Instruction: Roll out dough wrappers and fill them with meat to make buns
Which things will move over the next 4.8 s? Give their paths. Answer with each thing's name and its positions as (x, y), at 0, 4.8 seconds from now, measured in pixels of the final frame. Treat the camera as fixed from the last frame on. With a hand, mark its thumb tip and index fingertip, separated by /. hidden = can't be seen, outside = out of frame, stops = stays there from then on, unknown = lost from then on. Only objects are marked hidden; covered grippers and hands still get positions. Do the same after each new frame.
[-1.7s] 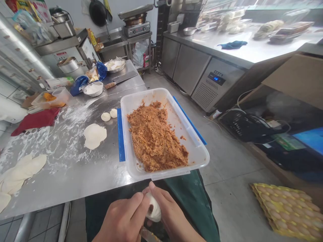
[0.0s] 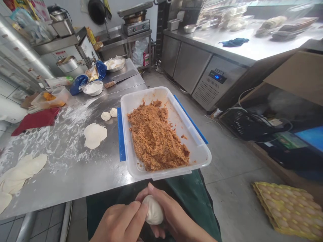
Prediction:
pleated white bun: (153, 210) (99, 119)

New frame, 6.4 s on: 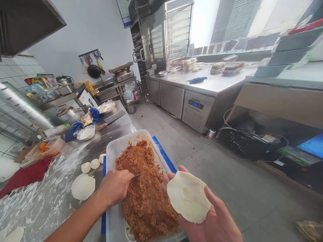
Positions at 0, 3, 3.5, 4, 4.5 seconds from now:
white dough wrapper (bun): (188, 196) (151, 206) (149, 204) (153, 205) (188, 194)
right hand: (206, 182)/(180, 169) (163, 197)/(152, 184) (162, 183)/(147, 177) (165, 179)/(149, 174) (188, 179)/(178, 168)

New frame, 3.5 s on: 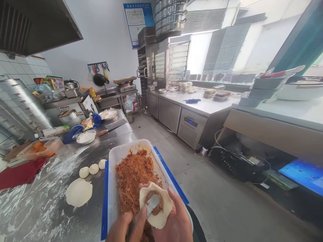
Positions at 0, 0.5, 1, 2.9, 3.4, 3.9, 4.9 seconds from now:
white dough wrapper (bun): (155, 205) (158, 206) (188, 199) (157, 207) (167, 223) outside outside
right hand: (167, 185)/(152, 181) (169, 183)/(154, 179) (188, 186)/(178, 176) (167, 188)/(157, 185) (178, 198)/(158, 193) outside outside

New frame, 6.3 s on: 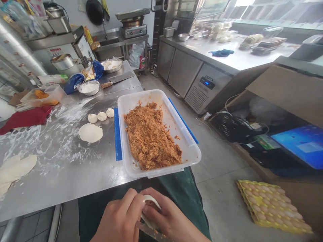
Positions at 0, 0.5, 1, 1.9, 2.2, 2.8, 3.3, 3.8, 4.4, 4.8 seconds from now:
flat metal filling spatula: (152, 233) (158, 226) (152, 218) (156, 228) (158, 224) (156, 229) (151, 231) (152, 228) (145, 231) (142, 233)
left hand: (136, 209)/(146, 202) (138, 207)/(149, 201) (138, 200)/(146, 190) (140, 206)/(149, 197) (139, 205)/(150, 194) (139, 206)/(150, 194) (141, 206)/(151, 194) (139, 204)/(149, 194) (134, 209)/(147, 197) (135, 209)/(146, 198)
right hand: (142, 202)/(140, 206) (147, 206)/(146, 210) (149, 201)/(142, 194) (145, 202)/(144, 204) (146, 199)/(144, 205) (145, 201)/(141, 201) (150, 180)/(143, 197) (148, 180)/(139, 198) (145, 182)/(139, 201) (146, 182)/(139, 201)

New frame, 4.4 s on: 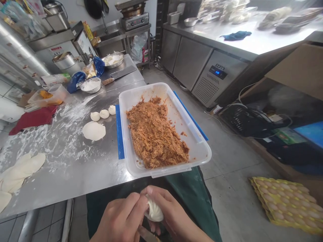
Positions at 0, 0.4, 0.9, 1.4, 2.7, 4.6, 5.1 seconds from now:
white dough wrapper (bun): (154, 210) (154, 210) (151, 209) (150, 207) (90, 141) (88, 119) (88, 119)
round white dough wrapper: (94, 130) (94, 130) (94, 130) (94, 130) (94, 130) (120, 150) (146, 171)
flat metal filling spatula: (148, 236) (145, 238) hidden hidden (77, 132) (83, 151) (120, 173)
left hand: (137, 211)/(151, 199) (137, 212)/(149, 200) (137, 215)/(147, 202) (136, 220)/(148, 204) (78, 136)/(79, 138) (104, 145)/(107, 152) (134, 169)/(131, 167)

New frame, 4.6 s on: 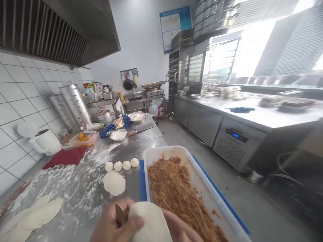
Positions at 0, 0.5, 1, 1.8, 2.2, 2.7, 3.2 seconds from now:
round white dough wrapper: (150, 224) outside outside outside outside outside outside
flat metal filling spatula: (120, 215) outside (179, 190) (171, 180) (173, 187) (175, 196) (179, 207)
left hand: (140, 215)/(136, 222) outside (169, 193)/(174, 189) (167, 181)/(165, 186) (163, 175)/(161, 179) (163, 182)/(162, 186) (173, 206)/(173, 214)

